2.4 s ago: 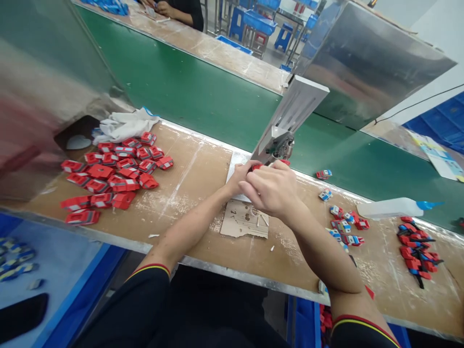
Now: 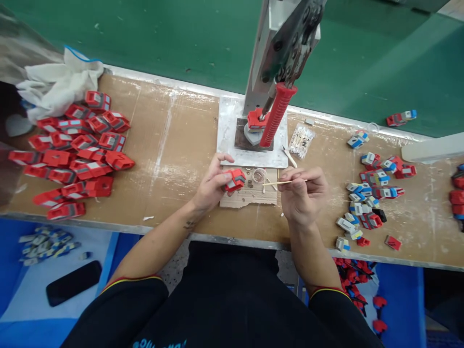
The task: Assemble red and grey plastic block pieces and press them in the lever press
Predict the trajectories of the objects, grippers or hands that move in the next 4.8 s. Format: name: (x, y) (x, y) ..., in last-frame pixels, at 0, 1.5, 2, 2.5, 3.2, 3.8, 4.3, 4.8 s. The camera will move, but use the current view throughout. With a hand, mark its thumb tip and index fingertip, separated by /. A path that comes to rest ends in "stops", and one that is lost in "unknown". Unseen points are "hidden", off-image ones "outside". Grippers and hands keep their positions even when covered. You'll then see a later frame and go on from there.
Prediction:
red plastic block: (235, 181) (225, 191) (227, 190) (226, 184) (227, 186) (226, 186) (235, 181) (236, 184)
cotton swab: (284, 182) (244, 192) (249, 189) (260, 177) (244, 195) (269, 181) hidden hidden
left hand: (233, 170)/(236, 167) (238, 169)/(247, 187) (235, 169)/(244, 186) (230, 163)/(242, 185) (232, 169)/(245, 186) (231, 169)/(242, 185) (220, 151)/(230, 175) (211, 158)/(221, 169)
right hand: (294, 181)/(291, 183) (252, 195)/(256, 198) (254, 190)/(256, 195) (257, 175)/(259, 182) (247, 196)/(253, 202) (270, 183)/(273, 187) (364, 186)/(360, 176) (354, 192)/(355, 189)

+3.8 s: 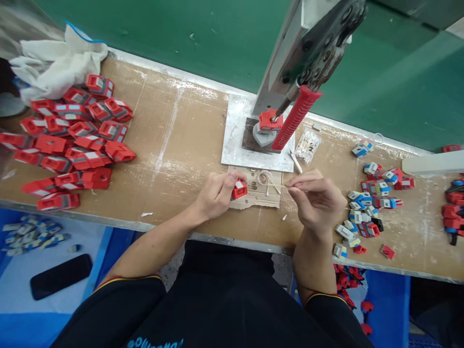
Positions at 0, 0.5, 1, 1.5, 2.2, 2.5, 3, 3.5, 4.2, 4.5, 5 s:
red plastic block: (239, 189) (229, 179) (232, 178) (233, 183) (239, 185) (234, 194) (231, 196) (234, 195) (256, 201) (262, 205) (281, 243)
grey block with blue and yellow patches: hidden hidden (366, 206) (326, 166) (263, 191) (250, 197) (241, 201) (250, 202) (257, 218) (261, 220) (280, 264)
left hand: (241, 170)/(249, 187) (231, 150)/(238, 175) (225, 158)/(230, 169) (225, 182)/(234, 173) (236, 176)/(240, 178) (243, 170)/(241, 194) (237, 171)/(233, 195) (241, 166)/(237, 186) (266, 222)/(258, 199) (268, 225)/(262, 202) (286, 266)/(284, 230)
right hand: (279, 187)/(283, 192) (374, 197)/(369, 187) (357, 201)/(358, 197) (340, 176)/(321, 166) (253, 202)/(266, 192) (246, 205)/(253, 200) (240, 206)/(241, 209) (241, 209)/(236, 193) (283, 215)/(258, 191) (283, 193)/(257, 204) (340, 230)/(282, 236)

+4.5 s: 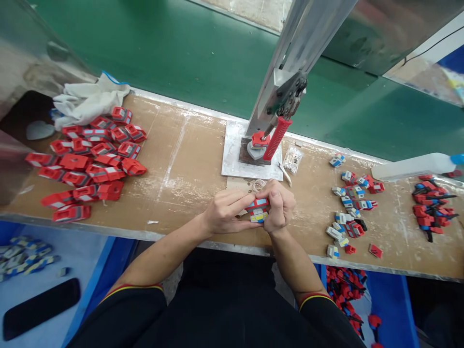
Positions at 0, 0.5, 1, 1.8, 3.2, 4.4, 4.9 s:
red press lever handle: (276, 139) (276, 139) (276, 139) (276, 139) (276, 139) (290, 153) (284, 127)
red plastic block: (257, 205) (273, 227) (241, 176) (243, 155) (259, 138) (261, 142) (258, 143)
grey block with blue and yellow patches: (257, 217) (274, 244) (242, 189) hidden hidden hidden hidden
left hand: (264, 223)/(257, 204) (280, 250)/(275, 216) (251, 198)/(248, 175) (247, 171)/(246, 160) (256, 148)/(260, 133) (258, 150)/(263, 136) (258, 153)/(263, 137)
right hand: (272, 190)/(253, 203) (311, 208)/(274, 222) (300, 174)/(279, 172) (291, 139)/(296, 127) (350, 72)/(354, 58) (281, 148)/(269, 143) (238, 150)/(250, 163)

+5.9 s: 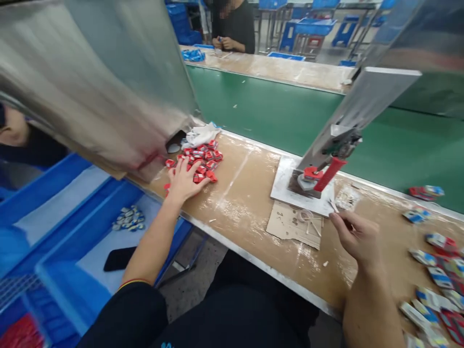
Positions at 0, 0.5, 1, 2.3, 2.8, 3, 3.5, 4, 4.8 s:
pile of red plastic blocks: (196, 166) (206, 174) (240, 184) stops
left hand: (207, 178)/(200, 162) (226, 187)/(225, 174) (225, 188)/(221, 172) (193, 157)/(195, 154) (216, 158)/(216, 158) (221, 142)/(217, 137) (230, 151)/(223, 150) (236, 150)/(228, 145) (251, 161)/(252, 154)
right hand: (330, 211)/(335, 226) (318, 219)/(321, 229) (321, 223)/(324, 228) (316, 224)/(317, 229) (316, 224)/(316, 230) (317, 222)/(317, 229) (313, 217)/(311, 225) (319, 219)/(316, 229) (311, 214)/(303, 216)

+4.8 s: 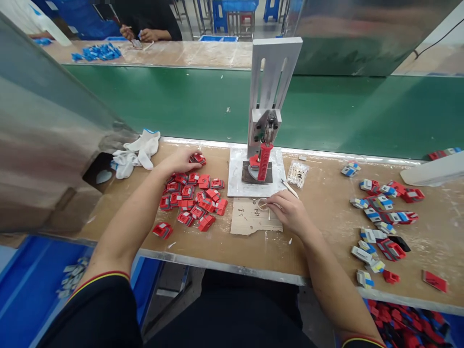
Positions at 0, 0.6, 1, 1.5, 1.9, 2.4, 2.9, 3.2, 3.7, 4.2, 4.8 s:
cotton swab: hidden (266, 205) (270, 206) (259, 208) (263, 207) (269, 202) (262, 211) (258, 213) (258, 213) (265, 210) (272, 207)
red plastic block: (197, 159) (240, 199) (248, 208) (251, 213) (249, 212) (246, 209) (247, 209) (248, 210) (247, 210) (246, 211) (241, 204)
left hand: (201, 165)/(202, 156) (250, 204)/(247, 187) (255, 215)/(251, 203) (259, 222)/(255, 208) (258, 221)/(254, 206) (254, 216)/(251, 204) (254, 216)/(253, 206) (256, 217)/(254, 207) (255, 217)/(254, 206) (254, 216)/(253, 207) (250, 211)/(244, 198)
right hand: (268, 201)/(263, 205) (264, 203)/(261, 208) (277, 207)/(281, 211) (263, 209)/(267, 212) (267, 208)/(269, 211) (269, 203)/(269, 208) (268, 210)/(274, 214) (262, 213)/(267, 216) (262, 213)/(269, 217) (266, 210)/(271, 215) (266, 212)/(268, 205)

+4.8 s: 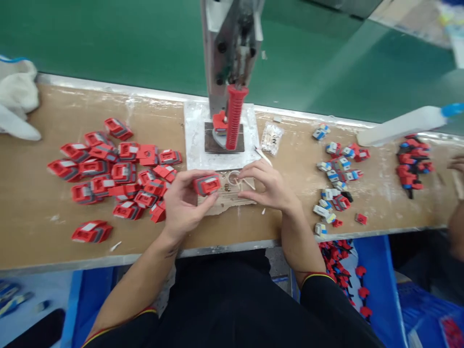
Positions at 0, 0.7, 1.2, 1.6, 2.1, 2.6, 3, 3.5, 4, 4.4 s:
red press lever handle: (234, 118) (234, 118) (234, 118) (234, 118) (234, 118) (234, 118) (234, 118) (234, 118) (234, 118) (252, 121)
red plastic block: (207, 184) (205, 183) (217, 190) (214, 192) (217, 202) (224, 206) (218, 207) (225, 210) (193, 153) (215, 146)
grey block with blue and yellow patches: (323, 166) (319, 163) (256, 185) (245, 195) (234, 196) (234, 206) (237, 209) (231, 225) (200, 164) hidden
left hand: (219, 191)/(209, 176) (212, 195)/(201, 168) (218, 203)/(220, 170) (222, 207)/(216, 178) (222, 206)/(220, 210) (227, 215)/(221, 214) (225, 211)/(219, 208) (224, 246)/(217, 203) (201, 179)/(197, 147) (208, 156)/(219, 150)
right hand: (239, 189)/(241, 180) (313, 166)/(309, 157) (245, 198)/(263, 187) (227, 214)/(241, 186) (217, 216)/(233, 194) (225, 227)/(234, 205) (234, 226)/(238, 205) (221, 241)/(228, 196) (242, 178)/(244, 150) unknown

